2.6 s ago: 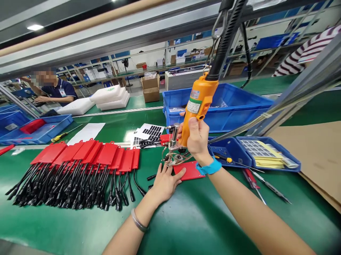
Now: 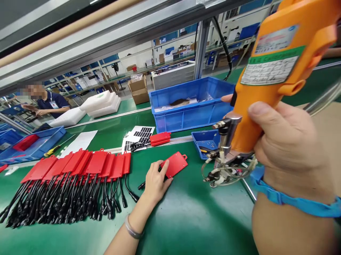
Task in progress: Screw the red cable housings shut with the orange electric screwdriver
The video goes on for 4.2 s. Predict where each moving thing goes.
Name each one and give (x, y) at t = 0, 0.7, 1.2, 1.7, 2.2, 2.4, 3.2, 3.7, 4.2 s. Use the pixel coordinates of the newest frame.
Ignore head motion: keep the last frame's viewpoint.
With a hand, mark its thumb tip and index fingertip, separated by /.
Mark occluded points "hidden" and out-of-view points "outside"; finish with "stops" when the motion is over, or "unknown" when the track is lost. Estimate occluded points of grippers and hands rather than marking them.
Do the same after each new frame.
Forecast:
orange electric screwdriver: (269, 78) (243, 92) (227, 95) (214, 97) (195, 109) (193, 113) (207, 75) (177, 108) (174, 112)
red housing with black cable: (173, 164) (161, 132) (154, 134) stops
red housing with black cable: (96, 162) (96, 162) (96, 162) (108, 159) (170, 171) stops
left hand: (170, 177)/(170, 161) (154, 139)/(156, 132) (114, 157)/(108, 147) (112, 168)/(109, 158) (169, 184)/(168, 170) (169, 184)/(168, 171) (165, 182)/(168, 171) stops
right hand: (247, 102)/(229, 99) (229, 107)/(218, 113) unknown

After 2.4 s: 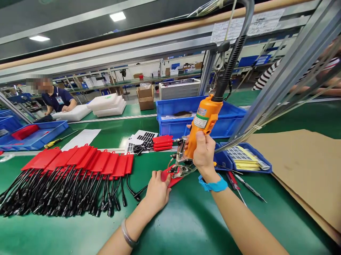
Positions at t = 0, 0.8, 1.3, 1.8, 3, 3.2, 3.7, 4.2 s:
orange electric screwdriver: (202, 124) (220, 96) (189, 118) (185, 121) (168, 124) (193, 106) (197, 127) (192, 136)
right hand: (198, 130)/(188, 127) (214, 114)/(195, 110) (187, 122)/(178, 124) (184, 125)/(176, 127) (166, 129)/(161, 130) (186, 118)/(176, 116) (192, 136)/(180, 131) (185, 147)/(177, 152)

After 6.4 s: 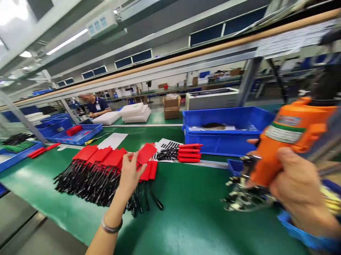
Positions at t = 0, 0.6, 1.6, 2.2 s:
orange electric screwdriver: (285, 140) (253, 137) (253, 140) (253, 145)
red housing with black cable: (145, 154) (199, 189) stops
left hand: (144, 164)/(139, 152) (193, 201)/(195, 188) stops
right hand: (272, 142)/(257, 141) (249, 144)/(230, 140) (246, 147)/(228, 142) (247, 151)/(229, 147)

